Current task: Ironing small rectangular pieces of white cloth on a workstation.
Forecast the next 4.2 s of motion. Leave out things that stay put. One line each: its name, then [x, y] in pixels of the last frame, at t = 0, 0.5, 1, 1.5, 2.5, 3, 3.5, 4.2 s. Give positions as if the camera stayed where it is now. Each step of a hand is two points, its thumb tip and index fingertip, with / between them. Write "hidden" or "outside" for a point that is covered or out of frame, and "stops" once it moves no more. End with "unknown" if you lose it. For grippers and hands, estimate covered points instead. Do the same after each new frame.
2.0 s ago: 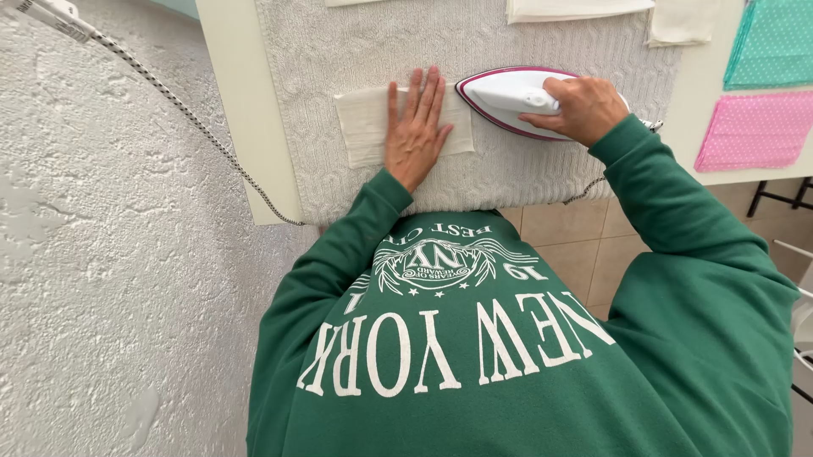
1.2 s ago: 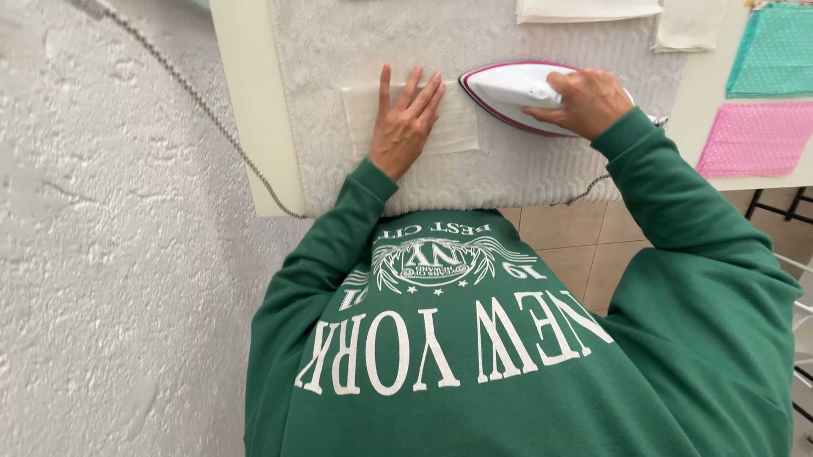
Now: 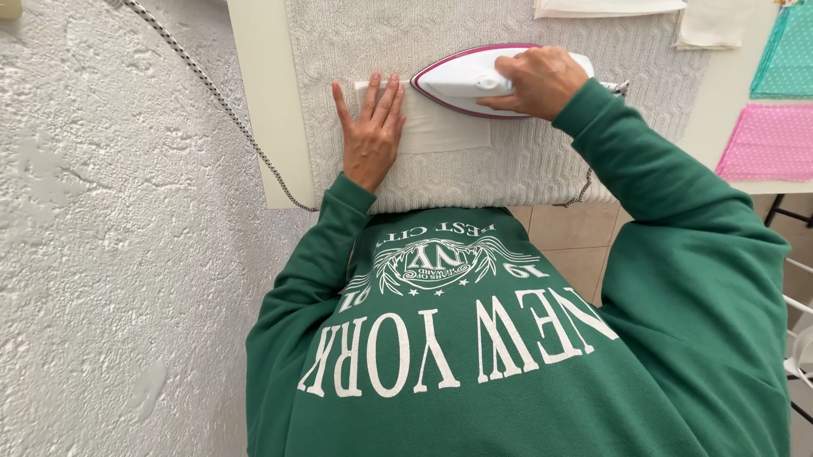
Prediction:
white and magenta iron: [500, 81] [485, 81] [482, 81] [484, 82] [461, 84] [431, 85] [448, 88] [530, 90]
left hand: [405, 114]/[402, 86] [360, 93]/[361, 83] [367, 82]/[362, 76] [363, 91]/[354, 85] [358, 83]/[354, 82] [326, 105]/[319, 84] [341, 113]/[343, 83] [346, 117]/[362, 96]
right hand: [485, 93]/[511, 70] [467, 94]/[496, 74] [465, 95]/[492, 71] [466, 95]/[493, 74] [443, 95]/[468, 74] [413, 100]/[437, 76] [427, 100]/[454, 80] [517, 97]/[547, 77]

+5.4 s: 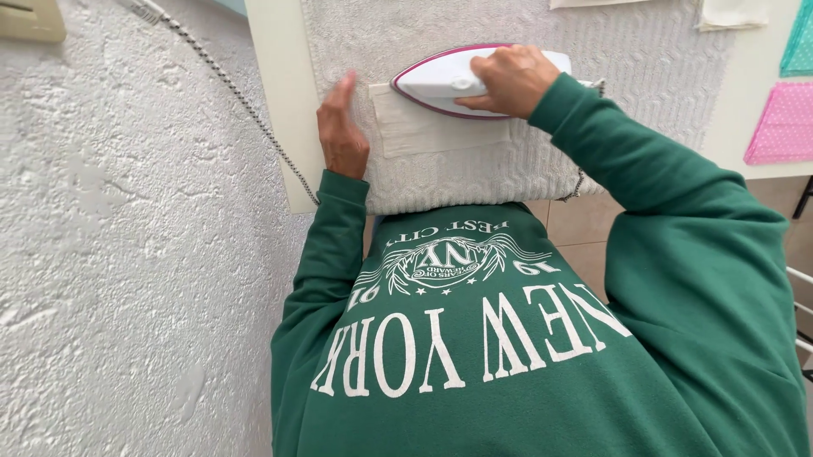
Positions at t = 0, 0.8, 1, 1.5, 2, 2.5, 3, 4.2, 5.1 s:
white and magenta iron: [480, 81] [445, 84] [468, 83] [543, 91] [605, 110] [640, 121] [640, 121] [640, 121] [603, 128]
small rectangular white cloth: [440, 121] [440, 121] [440, 121] [440, 121] [426, 118] [422, 121] [496, 112] [446, 115] [450, 116]
left hand: [347, 116]/[349, 78] [339, 129]/[333, 78] [355, 121]/[374, 86] [361, 117]/[377, 87] [479, 82]/[475, 70] [475, 81]/[470, 78] [509, 78]/[519, 31] [393, 150]/[363, 122] [381, 106]/[366, 73]
right hand: [461, 93]/[487, 69] [424, 99]/[449, 76] [452, 91]/[476, 70] [533, 90]/[569, 84] [604, 106]/[625, 92] [585, 116]/[605, 102] [543, 146]/[477, 102] [505, 140]/[511, 144] [600, 130]/[614, 110]

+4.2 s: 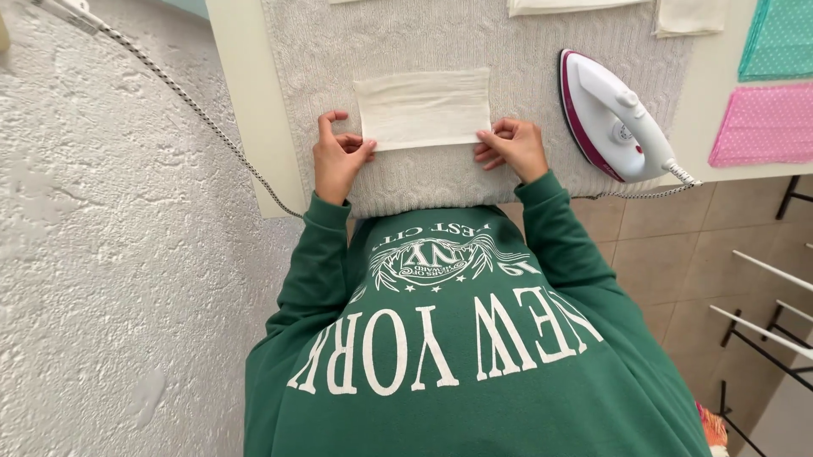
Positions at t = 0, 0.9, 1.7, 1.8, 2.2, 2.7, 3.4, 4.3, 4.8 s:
white and magenta iron: [612, 118] [577, 121] [445, 91] [455, 85] [503, 86] [585, 90] [600, 86] stops
left hand: [372, 142]/[342, 114] [358, 96]/[342, 61] [375, 113]/[358, 78] [388, 119]/[385, 78] [418, 111]/[390, 73] [407, 103]/[386, 74] [371, 86]/[367, 77] stops
right hand: [482, 134]/[489, 139] [573, 124]/[588, 105] [427, 100]/[454, 82] [433, 90]/[467, 75] [494, 84]/[526, 72] [578, 82]/[606, 68] [485, 73]/[487, 56] [458, 85]/[459, 66] [453, 76]/[455, 65]

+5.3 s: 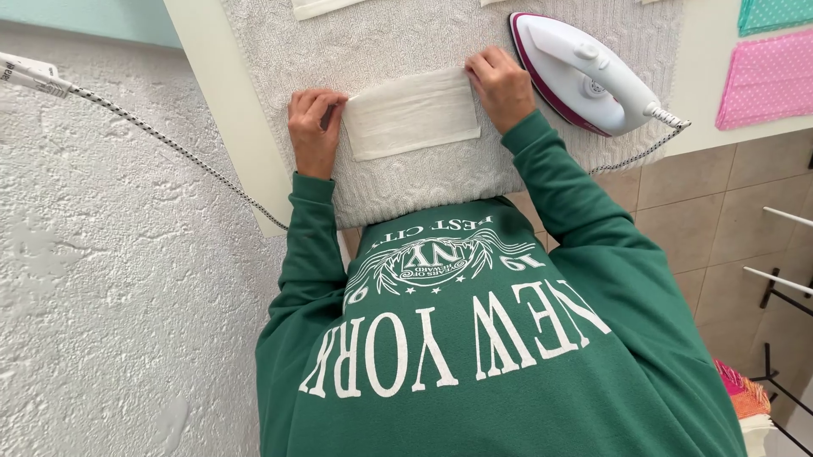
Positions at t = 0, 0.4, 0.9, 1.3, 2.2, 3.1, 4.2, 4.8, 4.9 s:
white and magenta iron: [583, 75] [583, 75] [583, 75] [583, 75] [583, 75] [583, 75] [572, 74] [540, 84] [536, 84]
left hand: [345, 105]/[345, 98] [346, 108]/[346, 101] [346, 109]/[345, 101] [346, 108]/[345, 100] [341, 113]/[346, 101] [413, 118]/[429, 79] [467, 124]/[449, 79] [464, 123]/[447, 79] [462, 125]/[441, 80]
right hand: [470, 65]/[471, 63] [443, 78]/[440, 59] [427, 78]/[425, 69] [463, 76]/[461, 68] [471, 77]/[467, 74] [467, 81]/[462, 76] [558, 74]/[591, 48] [526, 96]/[563, 78] [521, 96]/[560, 77]

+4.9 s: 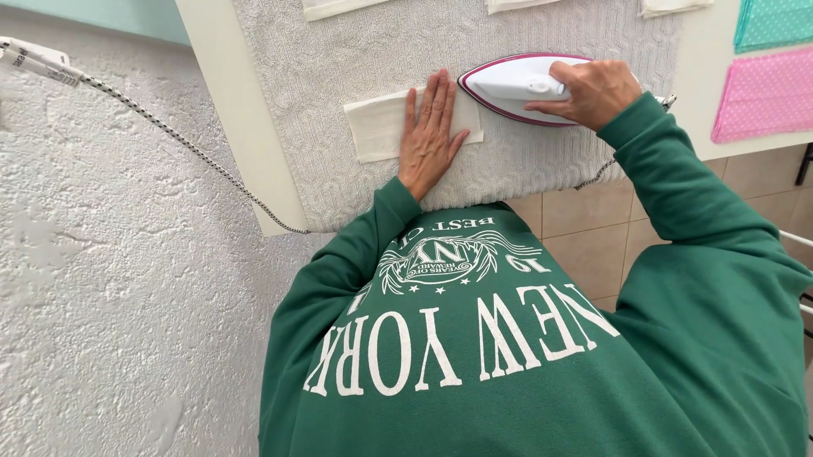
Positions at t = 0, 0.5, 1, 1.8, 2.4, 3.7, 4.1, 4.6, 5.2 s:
white and magenta iron: [545, 90] [522, 82] [543, 81] [494, 86] [466, 84] [413, 96] [438, 96] [508, 94] [515, 112]
left hand: [471, 128]/[451, 84] [449, 131]/[420, 86] [447, 133]/[418, 89] [360, 112]/[354, 90] [351, 107]/[352, 97] [313, 118]/[309, 94] [330, 124]/[323, 94] [376, 133]/[355, 103] [374, 133]/[356, 105]
right hand: [530, 101]/[569, 83] [507, 97]/[540, 71] [531, 86]/[572, 72] [480, 98]/[514, 73] [453, 98]/[477, 70] [397, 107]/[421, 78] [423, 101]/[453, 76] [491, 94]/[533, 81] [526, 130]/[534, 95]

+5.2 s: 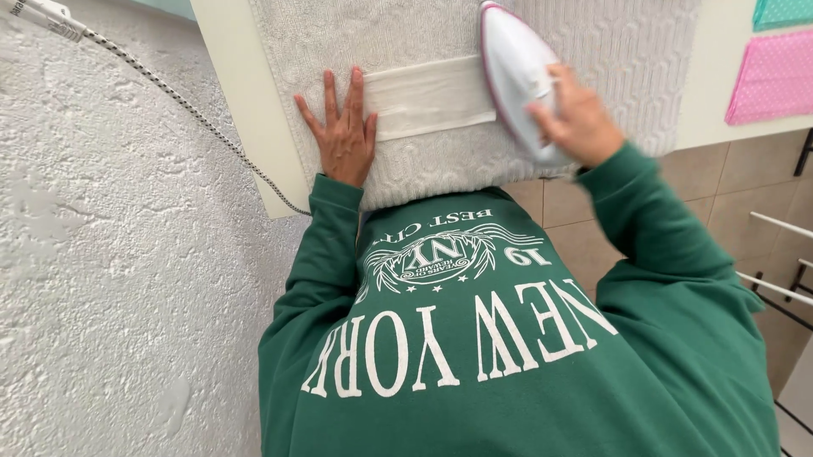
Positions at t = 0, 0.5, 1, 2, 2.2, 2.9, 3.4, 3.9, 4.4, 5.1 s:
white and magenta iron: [526, 86] [386, 151] [351, 150] [344, 148] [347, 149] [355, 142] [423, 131] [467, 116] [478, 105] [579, 120]
small rectangular white cloth: [426, 99] [426, 99] [426, 99] [426, 99] [426, 99] [426, 99] [426, 99] [426, 99] [426, 99] [410, 121]
left hand: [375, 110]/[358, 78] [316, 138]/[299, 105] [302, 155]/[282, 122] [298, 162]/[287, 124] [297, 158]/[287, 122] [293, 162]/[286, 118] [372, 124]/[349, 88] [374, 119]/[353, 82] [376, 118]/[355, 80] [373, 117]/[349, 102]
right hand: [535, 107]/[544, 70] [387, 152]/[394, 103] [353, 138]/[362, 98] [351, 140]/[359, 99] [353, 140]/[359, 97] [356, 133]/[365, 92] [425, 124]/[442, 87] [473, 108]/[493, 73] [482, 96]/[502, 60] [580, 90]/[621, 41]

